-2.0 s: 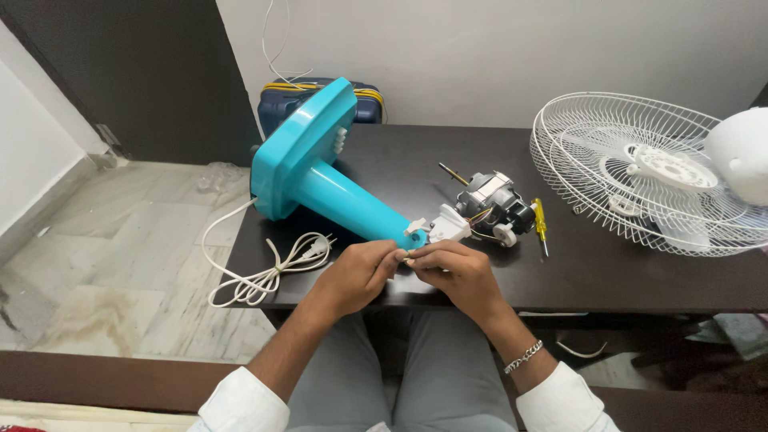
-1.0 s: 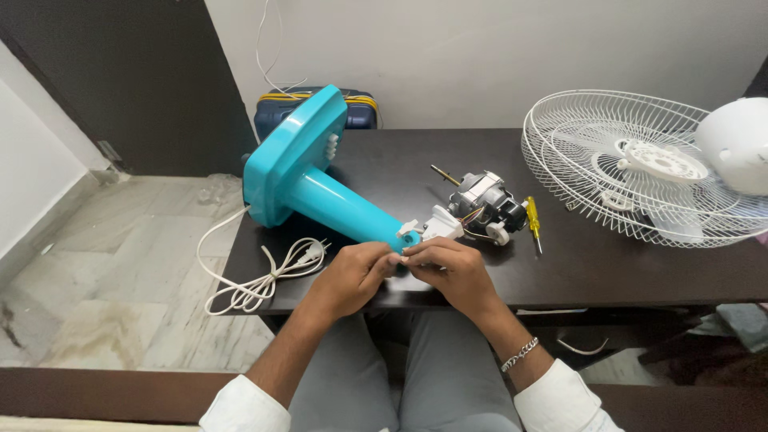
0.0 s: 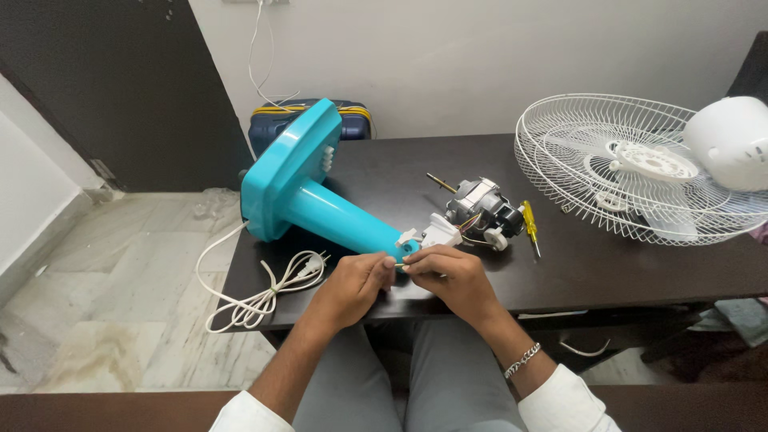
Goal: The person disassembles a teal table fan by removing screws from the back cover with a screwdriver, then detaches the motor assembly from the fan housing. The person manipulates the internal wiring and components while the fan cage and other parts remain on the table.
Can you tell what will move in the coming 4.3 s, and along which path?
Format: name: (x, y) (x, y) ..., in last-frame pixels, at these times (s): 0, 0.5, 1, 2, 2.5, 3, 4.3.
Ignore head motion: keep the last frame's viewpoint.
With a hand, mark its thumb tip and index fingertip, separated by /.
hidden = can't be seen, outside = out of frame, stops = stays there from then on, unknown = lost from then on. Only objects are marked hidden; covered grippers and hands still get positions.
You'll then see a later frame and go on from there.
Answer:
small metal bolt: (400, 265) (399, 263) (387, 242) (399, 246) (402, 250) (406, 242) (459, 234)
left hand: (393, 258)/(389, 277) (393, 258)/(387, 272) (383, 234)/(380, 259) (394, 239)/(387, 250) (402, 249)/(391, 255) (401, 241)/(403, 225) (397, 240)/(399, 225)
right hand: (408, 275)/(409, 266) (409, 274)/(409, 266) (408, 257)/(395, 243) (409, 257)/(409, 247) (413, 256)/(412, 236) (413, 255)/(415, 243) (448, 237)/(439, 237)

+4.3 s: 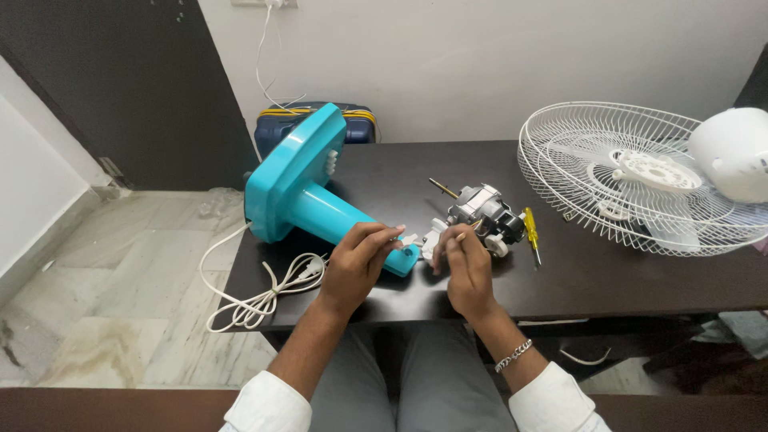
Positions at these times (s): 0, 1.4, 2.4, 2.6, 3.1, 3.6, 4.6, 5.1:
teal fan base and stand: (306, 200) (306, 200) (305, 202) (304, 202) (310, 200) (305, 202) (297, 198) (282, 205)
metal fan motor with white bracket: (484, 215) (484, 215) (480, 215) (475, 216) (480, 215) (479, 213) (508, 198) (514, 201)
left hand: (398, 243)/(400, 229) (365, 259)/(344, 254) (381, 230)/(376, 228) (382, 229)/(371, 226) (386, 231)/(375, 226) (384, 230)/(380, 229) (388, 212)/(392, 206) (387, 217)/(375, 192)
right hand: (449, 240)/(440, 241) (505, 176)/(506, 193) (474, 203)/(500, 195) (481, 191)/(502, 189) (465, 219)/(497, 188) (464, 216)/(502, 190) (480, 206)/(529, 197) (481, 214)/(537, 197)

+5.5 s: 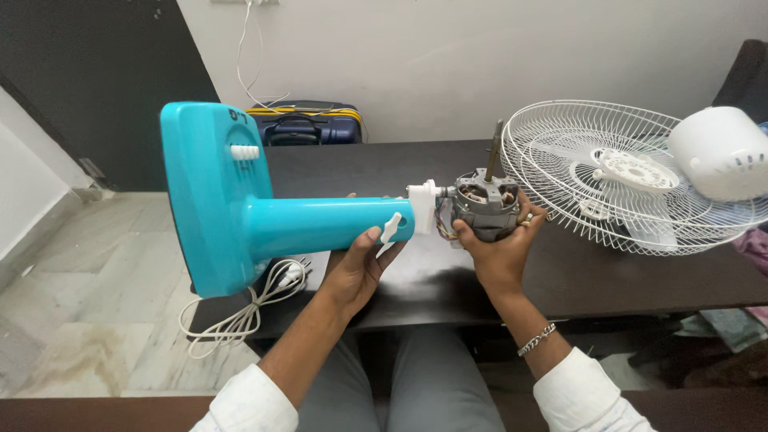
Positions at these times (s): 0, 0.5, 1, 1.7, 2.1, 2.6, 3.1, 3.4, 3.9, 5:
teal fan base and stand: (252, 218) (250, 224) (255, 203) (249, 210) (255, 201) stops
metal fan motor with white bracket: (485, 206) (476, 212) (464, 217) (462, 218) (467, 219) (465, 222) (467, 216) stops
left hand: (380, 228)/(359, 195) (380, 228)/(358, 196) (374, 224)/(358, 195) (374, 230)/(363, 201) (374, 228)/(364, 196) (373, 227)/(366, 194) (373, 230)/(371, 198) (374, 235)/(372, 201) (376, 235)/(381, 207) (379, 232)/(387, 207)
right hand: (456, 223)/(516, 196) (448, 226)/(504, 200) (440, 230)/(488, 203) (441, 232)/(489, 203) (450, 228)/(493, 205) (530, 220)/(511, 219) (455, 224)/(449, 223) (419, 233)/(417, 222) (412, 239)/(408, 227) (406, 242)/(402, 236)

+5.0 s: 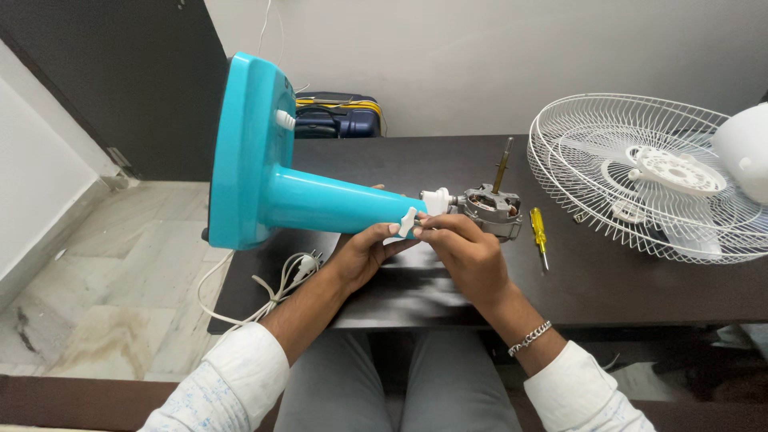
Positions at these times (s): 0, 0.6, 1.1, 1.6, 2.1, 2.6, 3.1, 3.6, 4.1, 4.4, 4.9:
metal fan motor with white bracket: (492, 211) (493, 213) (489, 212) (488, 217) (490, 205) (479, 222) (477, 222) stops
left hand: (396, 225)/(404, 201) (395, 227)/(400, 200) (390, 226)/(381, 188) (391, 224)/(389, 192) (393, 226)/(381, 186) stops
right hand: (423, 236)/(419, 230) (425, 236)/(417, 231) (426, 249)/(421, 245) (417, 266)/(415, 256) (435, 228)/(434, 214) (413, 183)/(407, 174) (415, 205)/(402, 204) (412, 204)/(404, 205) (413, 203)/(404, 202) (415, 205)/(405, 206) (419, 202)/(405, 196)

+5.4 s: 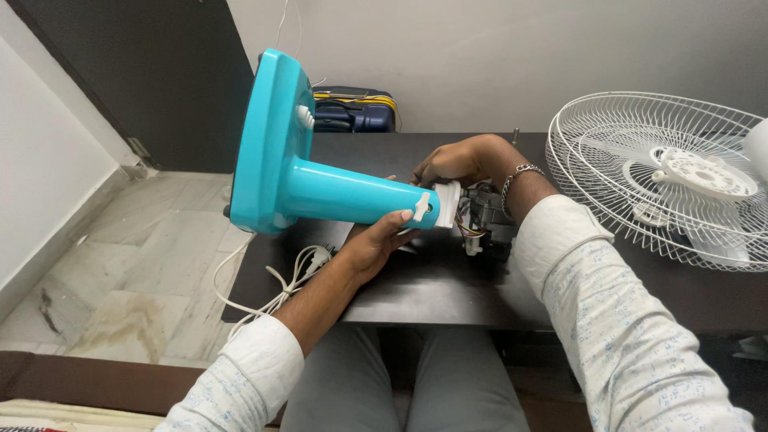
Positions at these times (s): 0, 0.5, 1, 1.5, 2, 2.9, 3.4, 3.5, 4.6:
teal fan base and stand: (293, 179) (296, 181) (295, 180) (295, 179) (293, 179) (300, 182) (304, 211) (303, 221) (308, 220)
metal fan motor with white bracket: (488, 215) (490, 215) (488, 214) (489, 214) (489, 211) (501, 203) (503, 204) (506, 203) (493, 205)
bundled white power cord: (289, 288) (289, 288) (289, 288) (289, 288) (289, 288) (289, 288) (273, 304) (261, 313) (243, 308)
left hand: (408, 214)/(393, 182) (409, 212)/(394, 183) (408, 212)/(393, 183) (409, 213)/(393, 183) (406, 210)/(392, 182) (409, 209)/(411, 198) (425, 230)/(416, 185) (430, 237)/(425, 181) (442, 258)/(455, 209)
right hand: (426, 186)/(415, 186) (417, 179)/(417, 180) (417, 185)/(425, 188) (420, 185)/(422, 187) (416, 142)/(427, 152) (428, 219)/(431, 202) (434, 223)/(448, 198) (437, 227)/(451, 200) (479, 266)/(523, 192)

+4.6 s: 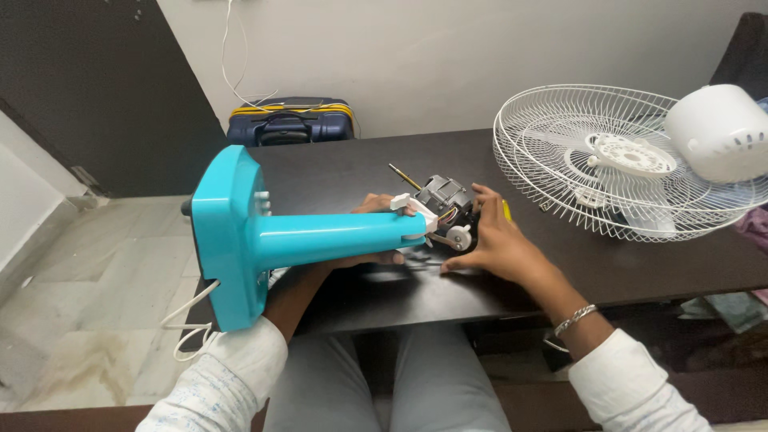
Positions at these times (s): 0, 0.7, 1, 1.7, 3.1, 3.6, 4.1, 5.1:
teal fan base and stand: (264, 241) (241, 194) (242, 179) (265, 168) (267, 185) (268, 183) stops
metal fan motor with white bracket: (448, 208) (457, 213) (448, 209) (449, 219) (449, 230) (448, 233) (448, 233) (438, 239)
bundled white power cord: (198, 340) (223, 315) (195, 323) (176, 227) (180, 198) (179, 179) (187, 155) (184, 162)
left hand: (403, 264)/(411, 215) (397, 202)/(397, 183) (394, 168)/(392, 159) (383, 171)/(385, 184) (372, 196)/(388, 211) (369, 200)/(392, 212) (368, 201)/(391, 214) (363, 197)/(391, 207)
right hand: (442, 268)/(476, 192) (453, 224)/(488, 187) (458, 195)/(489, 153) (448, 183)/(458, 184) (390, 191)/(388, 185) (390, 195)/(388, 187) (389, 196)/(386, 186) (380, 193)/(389, 189)

